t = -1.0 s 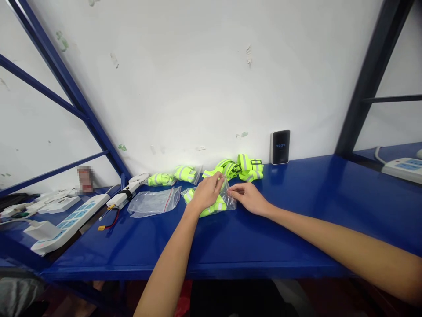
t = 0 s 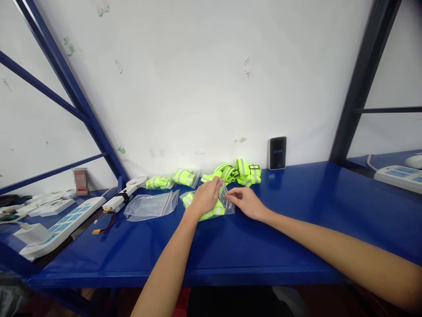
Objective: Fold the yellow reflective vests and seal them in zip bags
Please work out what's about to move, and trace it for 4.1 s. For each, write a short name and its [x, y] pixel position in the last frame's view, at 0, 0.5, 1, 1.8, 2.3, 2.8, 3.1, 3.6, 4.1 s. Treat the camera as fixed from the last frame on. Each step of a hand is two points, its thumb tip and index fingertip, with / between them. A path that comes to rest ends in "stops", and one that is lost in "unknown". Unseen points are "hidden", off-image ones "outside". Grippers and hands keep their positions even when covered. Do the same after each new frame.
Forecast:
left hand: [221, 184]/[220, 188] [221, 184]/[221, 188] [222, 185]/[221, 189] [224, 186]/[225, 190] [227, 188]/[227, 190] [227, 189]/[227, 191] [226, 187]/[227, 190] [219, 181]/[220, 183] [210, 177]/[212, 178]
right hand: [226, 197]/[225, 200] [225, 197]/[225, 200] [226, 197]/[226, 202] [226, 193]/[226, 198] [227, 192]/[226, 195] [227, 193]/[226, 197] [227, 194]/[226, 197] [226, 199]/[228, 204] [228, 205]/[228, 206]

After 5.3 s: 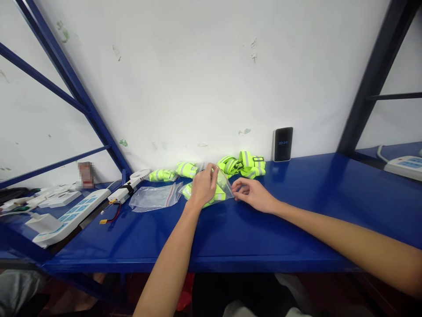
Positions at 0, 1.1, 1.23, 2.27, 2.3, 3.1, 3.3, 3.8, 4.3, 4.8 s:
right hand: [233, 195]/[234, 192] [231, 203]/[232, 202] [232, 204]/[229, 204] [231, 198]/[231, 202] [231, 198]/[231, 202] [231, 199]/[231, 202] [231, 198]/[232, 202] [231, 198]/[232, 202] [230, 195]/[231, 200] [233, 199]/[234, 200]

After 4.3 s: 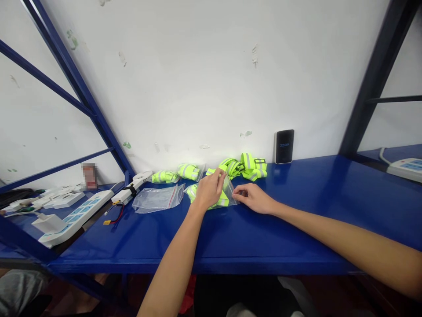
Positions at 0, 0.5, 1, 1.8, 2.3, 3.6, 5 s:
clear zip bag with folded yellow vest: [212, 192] [211, 191] [213, 192] [176, 172] [178, 173] [176, 190] [168, 170]
yellow reflective strap vest: [230, 166] [230, 166] [230, 166] [230, 166] [223, 174] [220, 198] [234, 211]
left hand: [224, 176]/[225, 177] [224, 176]/[225, 176] [230, 179]/[229, 177] [188, 177]/[183, 168] [191, 179]/[187, 169] [190, 194]/[191, 180] [224, 180]/[218, 162]
right hand: [233, 196]/[233, 201] [235, 200]/[237, 201] [234, 188]/[240, 196] [190, 156]/[191, 158] [231, 178]/[218, 168] [236, 202]/[227, 190] unknown

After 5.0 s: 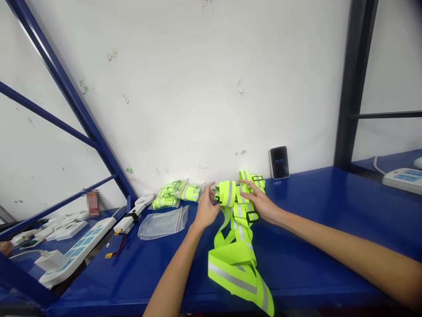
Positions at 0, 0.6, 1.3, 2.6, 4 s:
yellow reflective strap vest: [236, 236] [239, 242] [238, 253] [234, 250] [242, 247]
left hand: [224, 203]/[217, 185] [220, 202]/[223, 209] [219, 206]/[223, 195] [227, 206]/[223, 200] unknown

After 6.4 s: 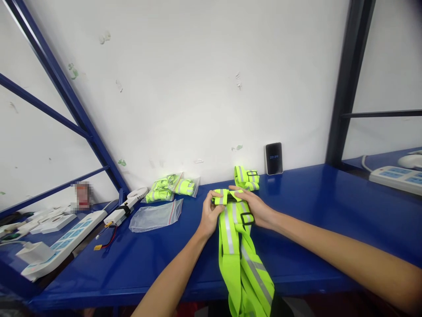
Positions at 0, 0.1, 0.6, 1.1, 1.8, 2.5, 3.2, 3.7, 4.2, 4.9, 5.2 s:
yellow reflective strap vest: [237, 242] [238, 240] [240, 242] [237, 242] [239, 218] [238, 210] [222, 205] [224, 209] [228, 209] [228, 214] [227, 214]
right hand: [233, 193]/[230, 187] [233, 195]/[231, 186] [235, 197]/[233, 186] [237, 195]/[237, 193] [235, 197]/[233, 189] [238, 202]/[232, 190] [231, 215]/[227, 215] [231, 215]/[221, 192] [240, 205]/[223, 194] [230, 217]/[227, 209] [228, 218]/[225, 213]

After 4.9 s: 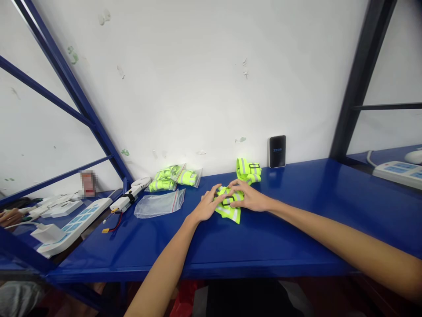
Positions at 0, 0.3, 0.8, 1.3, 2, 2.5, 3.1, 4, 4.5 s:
yellow reflective strap vest: [229, 203] [227, 203] [230, 199] [232, 190] [224, 191] [225, 188] [223, 189] [232, 194] [232, 191]
left hand: [224, 198]/[222, 185] [223, 202]/[218, 185] [227, 204]/[224, 182] [236, 206]/[234, 190] [224, 201]/[226, 190] [222, 191]/[225, 188] [221, 190]/[223, 187] [230, 199]/[226, 194] [205, 193]/[205, 193]
right hand: [230, 206]/[228, 198] [228, 206]/[225, 202] [232, 210]/[228, 194] [230, 193]/[228, 183] [226, 196]/[218, 180] [226, 195]/[221, 173] [229, 203]/[221, 176] [229, 206]/[227, 181] [230, 199]/[230, 177]

